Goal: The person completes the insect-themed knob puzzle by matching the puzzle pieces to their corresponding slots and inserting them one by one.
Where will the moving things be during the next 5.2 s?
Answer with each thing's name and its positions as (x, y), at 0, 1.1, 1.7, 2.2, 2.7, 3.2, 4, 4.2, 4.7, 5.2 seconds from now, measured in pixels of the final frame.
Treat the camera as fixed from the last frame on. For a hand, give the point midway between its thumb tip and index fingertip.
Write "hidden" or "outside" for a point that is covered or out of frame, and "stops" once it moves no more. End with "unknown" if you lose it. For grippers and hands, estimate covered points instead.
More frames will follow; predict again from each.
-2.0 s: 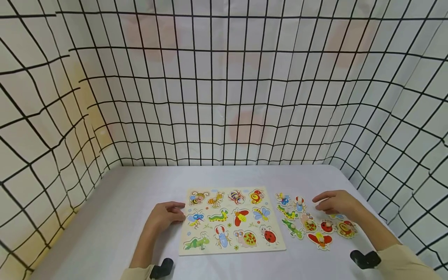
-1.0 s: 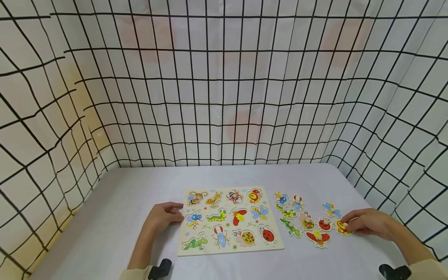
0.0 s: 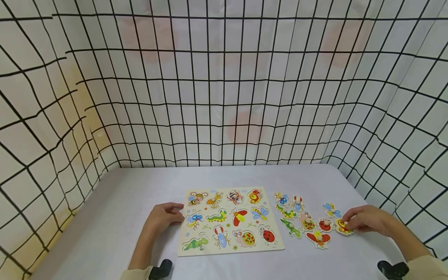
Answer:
yellow and red bug puzzle piece: (343, 226) (299, 201) (277, 197) (265, 197) (256, 197) stops
right hand: (346, 221) (302, 198) (279, 194) (267, 194) (261, 194) stops

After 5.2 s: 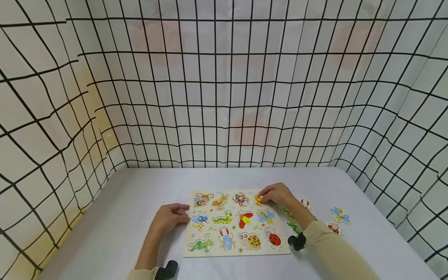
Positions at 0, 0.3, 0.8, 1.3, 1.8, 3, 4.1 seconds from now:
blue mosquito puzzle piece: (288, 204) (288, 204) (288, 204) (288, 204) (288, 201) (286, 199) (253, 199)
right hand: (263, 197) (270, 196) (282, 196) (290, 198) (290, 199) (288, 197) (255, 198)

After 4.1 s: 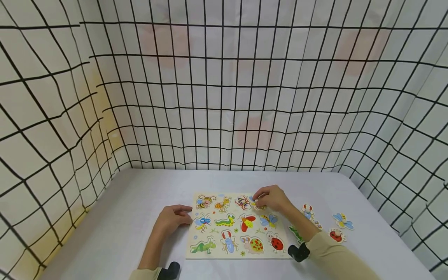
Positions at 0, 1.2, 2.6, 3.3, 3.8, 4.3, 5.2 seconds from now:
blue mosquito puzzle piece: (256, 202) (216, 217) (201, 223) stops
right hand: (258, 201) (219, 216) (204, 224) stops

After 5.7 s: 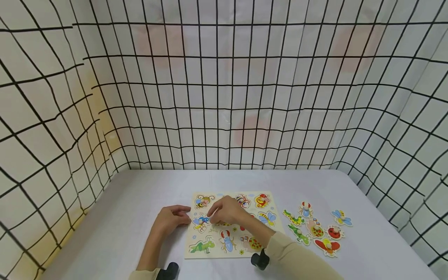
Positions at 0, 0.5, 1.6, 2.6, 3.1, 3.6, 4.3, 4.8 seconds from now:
green caterpillar puzzle piece: (294, 219) (294, 219) (294, 219) (294, 219) (293, 218) (291, 216) (275, 213) (260, 213)
right hand: (213, 219) (233, 212) (279, 207) (294, 215) (294, 216) (294, 215) (278, 210) (262, 211)

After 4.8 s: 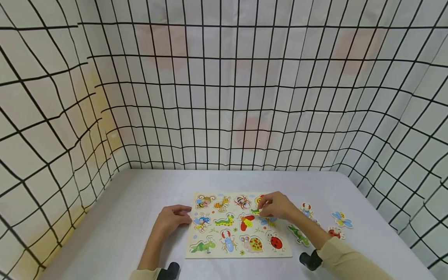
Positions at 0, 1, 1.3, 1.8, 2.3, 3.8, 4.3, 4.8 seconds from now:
green caterpillar puzzle piece: (260, 213) (230, 220) (225, 221) stops
right hand: (262, 212) (234, 219) (230, 220) (227, 221) (227, 222) (250, 214) (271, 215) (295, 217)

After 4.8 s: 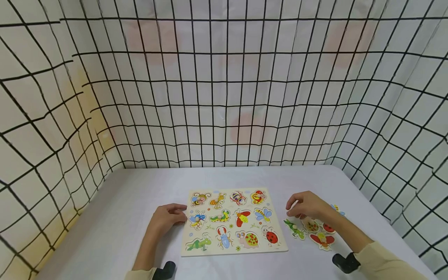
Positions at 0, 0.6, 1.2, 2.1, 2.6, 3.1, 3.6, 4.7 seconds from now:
red-winged firefly puzzle piece: (322, 240) (322, 240) (322, 240) (321, 240) (320, 237) (307, 228) (286, 224) (249, 218)
right hand: (290, 212) (313, 224) (323, 236) (325, 240) (324, 237) (305, 227) (284, 220) (250, 215)

